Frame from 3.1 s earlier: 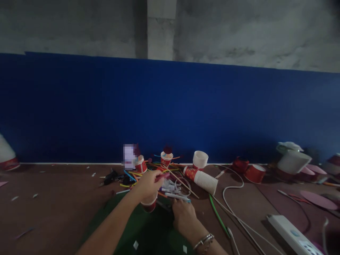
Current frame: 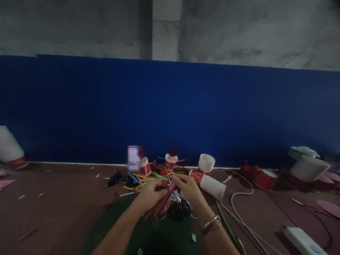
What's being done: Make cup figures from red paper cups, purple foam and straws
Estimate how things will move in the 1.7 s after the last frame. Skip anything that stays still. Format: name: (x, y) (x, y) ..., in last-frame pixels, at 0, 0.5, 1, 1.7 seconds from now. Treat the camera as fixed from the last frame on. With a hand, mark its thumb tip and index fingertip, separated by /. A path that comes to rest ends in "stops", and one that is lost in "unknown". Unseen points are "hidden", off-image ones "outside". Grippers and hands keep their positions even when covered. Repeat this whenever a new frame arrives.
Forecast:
bunch of pink straws: (164, 198) (170, 191) (155, 173) (165, 173)
left hand: (173, 191)/(172, 190) (173, 190)/(173, 182) (161, 176)/(162, 172) (160, 174)/(161, 171)
right hand: (170, 176)/(168, 181) (174, 174)/(171, 173) (175, 173)/(178, 166) (175, 172)/(169, 170)

